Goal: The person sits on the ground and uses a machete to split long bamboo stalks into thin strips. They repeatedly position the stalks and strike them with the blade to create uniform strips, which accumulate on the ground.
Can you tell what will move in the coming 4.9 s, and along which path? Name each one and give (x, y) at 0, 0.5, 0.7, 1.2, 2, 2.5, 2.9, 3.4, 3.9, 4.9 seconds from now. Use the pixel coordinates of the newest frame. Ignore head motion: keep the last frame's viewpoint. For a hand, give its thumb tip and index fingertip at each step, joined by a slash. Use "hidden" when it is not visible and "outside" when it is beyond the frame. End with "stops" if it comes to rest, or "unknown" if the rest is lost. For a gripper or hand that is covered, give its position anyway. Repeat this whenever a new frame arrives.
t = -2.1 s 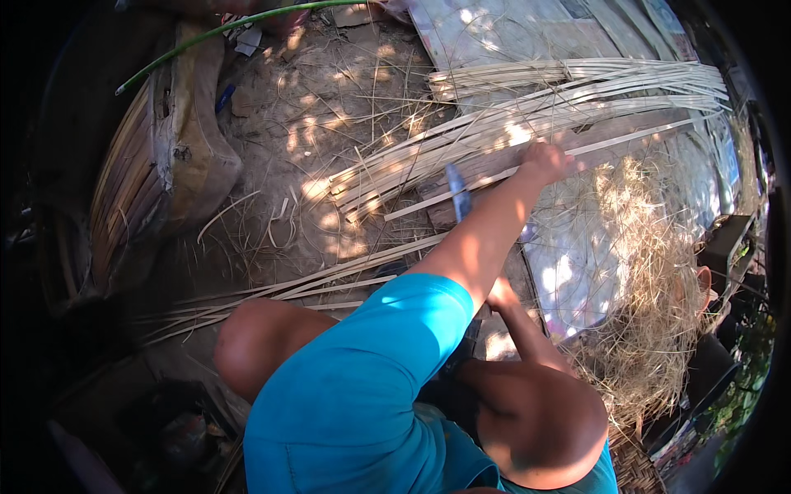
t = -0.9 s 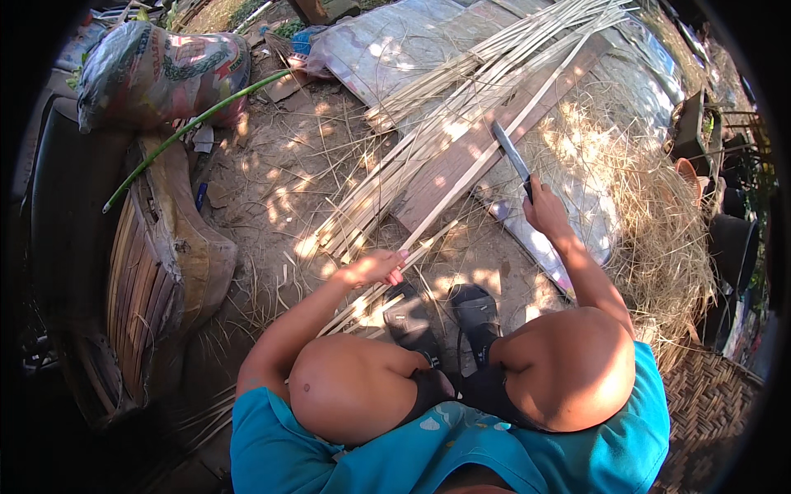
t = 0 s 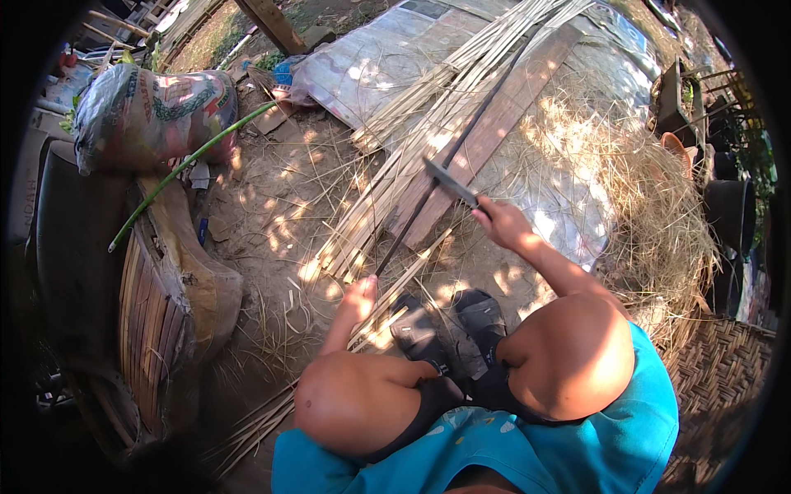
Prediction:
machete with dark handle: (456, 188) (527, 118) (398, 284) (414, 229) (480, 161) (497, 151) (548, 125) (407, 249) (534, 120) (445, 189)
thin bamboo strip: (465, 136) (460, 152) (442, 178) (433, 179) (449, 179) (434, 188) (429, 201) (407, 202) (399, 230) (415, 223)
left hand: (373, 278)/(374, 290) (352, 307)/(350, 311) (364, 306)/(357, 311) (346, 311)/(344, 325) (349, 310)/(348, 320) (346, 304)/(342, 308) (342, 310)/(339, 317) (339, 296)/(338, 308) (325, 333)/(324, 343) (357, 288)/(360, 306)
right hand: (476, 213)/(480, 205) (530, 137)/(537, 138) (440, 272)/(437, 258) (446, 248)/(445, 233) (500, 184)/(505, 178) (509, 175)/(513, 172) (549, 143)/(554, 147) (445, 236)/(442, 219) (536, 141)/(542, 144) (466, 213)/(470, 201)

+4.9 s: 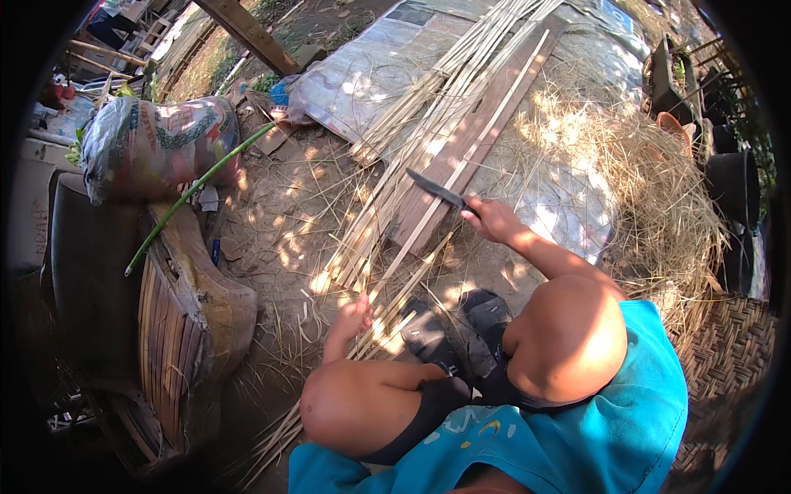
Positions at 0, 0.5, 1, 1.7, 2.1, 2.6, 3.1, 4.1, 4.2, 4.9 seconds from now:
machete with dark handle: (442, 194) (480, 156) (494, 140) (425, 227) (484, 153) (549, 101) (544, 124) (429, 225) (418, 242) (446, 199)
thin bamboo strip: (418, 230) (393, 254) (396, 255) (393, 248) (380, 279) (358, 309) (366, 294) (373, 294) (363, 303) (353, 323)
left hand: (366, 297)/(371, 314) (355, 315)/(357, 326) (360, 316)/(358, 319) (374, 283)/(375, 294) (357, 319)/(357, 334) (333, 339)/(334, 356) (363, 305)/(356, 312) (379, 288)/(378, 307) (373, 298)/(373, 315) (378, 286)/(376, 292)
right hand: (465, 215)/(468, 203) (497, 178)/(502, 171) (507, 160)/(513, 157) (452, 247)/(452, 233) (491, 185)/(495, 178) (545, 124)/(552, 126) (534, 151)/(541, 151) (460, 234)/(464, 222) (457, 246)/(460, 234) (471, 228)/(473, 212)

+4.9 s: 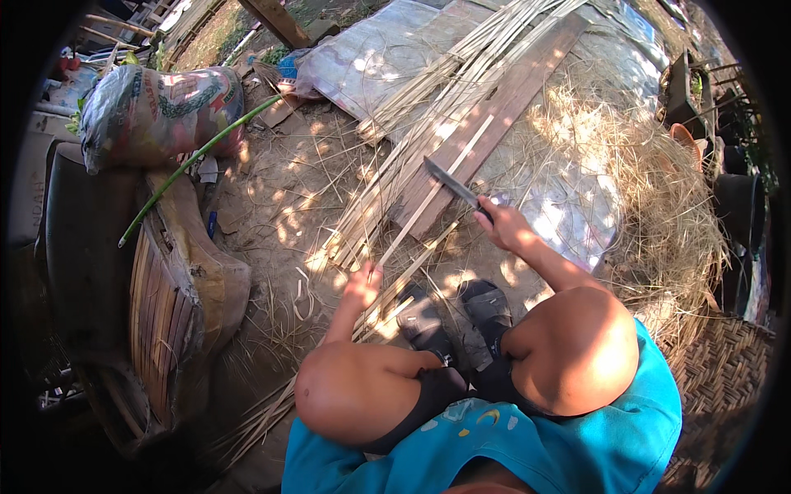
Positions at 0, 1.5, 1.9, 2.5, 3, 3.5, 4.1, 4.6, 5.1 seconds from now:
machete with dark handle: (456, 186) (418, 237) (500, 153) (480, 175) (489, 177) (489, 175) (487, 176) (490, 174) (500, 173)
thin bamboo strip: (351, 305) (341, 316) (325, 340) hidden hidden hidden hidden hidden hidden
left hand: (380, 269)/(377, 275) (377, 267)/(375, 280) (338, 324)/(340, 335) unknown
right hand: (479, 218)/(482, 202) (467, 222)/(470, 212) (514, 174)/(520, 169) (497, 202)/(503, 188) (497, 205)/(504, 190) (500, 204)/(506, 190) (500, 204)/(505, 189) (498, 203)/(504, 190) (508, 204)/(513, 190)

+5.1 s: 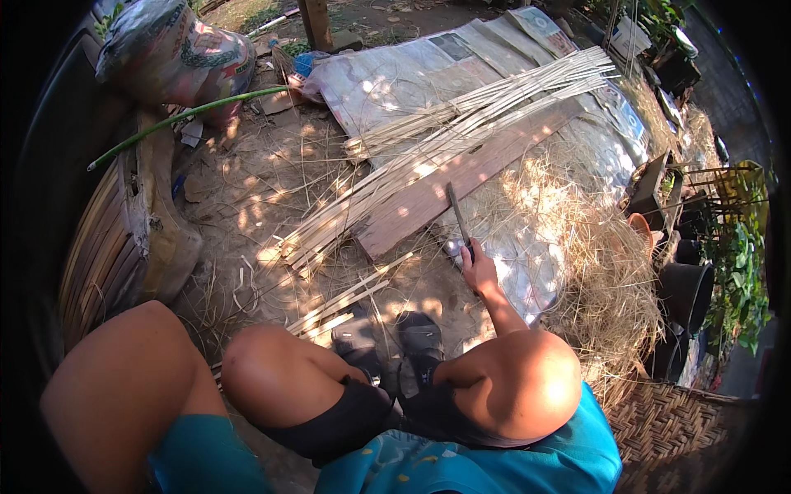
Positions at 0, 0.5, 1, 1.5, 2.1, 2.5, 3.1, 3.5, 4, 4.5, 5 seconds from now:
machete with dark handle: (461, 220) (447, 222) (447, 227) (410, 257) (417, 208) (342, 312) (404, 214) (385, 232) (430, 219) (501, 214) (519, 208)
thin bamboo strip: hidden hidden (464, 105) (431, 89) (464, 176) (466, 176) (463, 174) (460, 176) (453, 162) (389, 52) (486, 142)
left hand: (423, 91)/(432, 51) (377, 138)/(375, 144) (345, 173)/(344, 172) (383, 120)/(375, 122) (454, 187)/(451, 191) (462, 183)/(454, 188) (455, 179)/(449, 187) (462, 179)/(450, 185) (366, 236)/(345, 237) (311, 129)/(316, 138) (354, 240)/(355, 252)
right hand: (461, 249)/(468, 238) (457, 254)/(463, 246) (451, 257)/(459, 245) (415, 285)/(421, 267) (430, 248)/(427, 248) (396, 319)/(394, 316) (400, 279)/(398, 277) (394, 293)/(390, 283) (432, 257)/(438, 245) (479, 243)/(485, 233) (497, 241)/(503, 228)

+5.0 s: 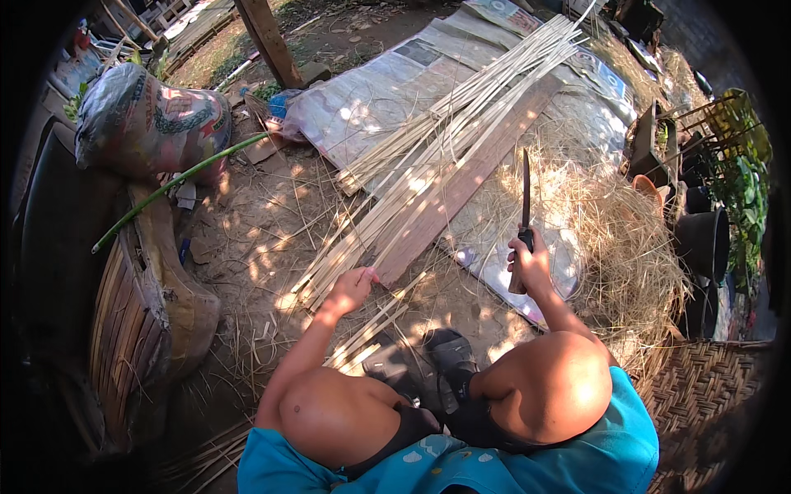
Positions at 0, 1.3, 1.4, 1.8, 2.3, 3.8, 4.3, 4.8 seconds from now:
machete with dark handle: (525, 204) (462, 209) (504, 185) (512, 175) (544, 183) (507, 187) (433, 227) (439, 228)
thin bamboo strip: (478, 144) (462, 197) (478, 189) (457, 187) (452, 211) (436, 221) (417, 229) (411, 249)
left hand: (369, 270)/(373, 282) (349, 317)/(343, 316) (356, 309)/(349, 310) (342, 319)/(341, 324) (344, 328)/(338, 330) (325, 335)/(320, 341) (324, 331)/(324, 339) (324, 340)/(318, 347)
right hand: (510, 242)/(514, 228) (472, 244)/(476, 235) (499, 211)/(505, 208) (498, 207)/(504, 206) (521, 204)/(526, 206) (501, 222)/(505, 223) (451, 252)/(455, 244) (451, 263)/(454, 252)

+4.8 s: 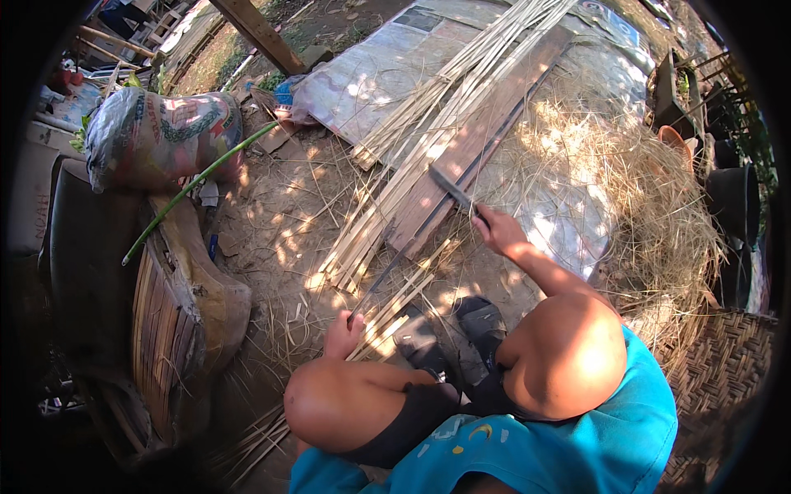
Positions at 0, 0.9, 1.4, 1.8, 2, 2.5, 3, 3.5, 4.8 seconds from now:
machete with dark handle: (455, 191) (421, 218) (504, 144) (402, 265) (513, 134) (469, 156) (410, 248) (437, 197) (472, 163)
thin bamboo strip: (430, 215) (405, 231) (393, 252) (398, 248) (391, 250) (378, 274) (384, 266) (373, 285) (343, 331)
left hand: (351, 317)/(347, 325) (361, 301)/(360, 319) (341, 322)/(342, 336) (373, 290)/(366, 291) (360, 299)/(358, 299) (339, 332)/(337, 347) (371, 293)/(365, 300) (358, 312)/(358, 320) (358, 310)/(360, 317)
right hand: (471, 226)/(474, 214) (463, 224)/(465, 209) (509, 182)/(513, 180) (456, 234)/(456, 218) (513, 168)/(520, 166) (479, 185)/(481, 173) (449, 259)/(448, 243) (470, 203)/(474, 195) (490, 184)/(496, 176)

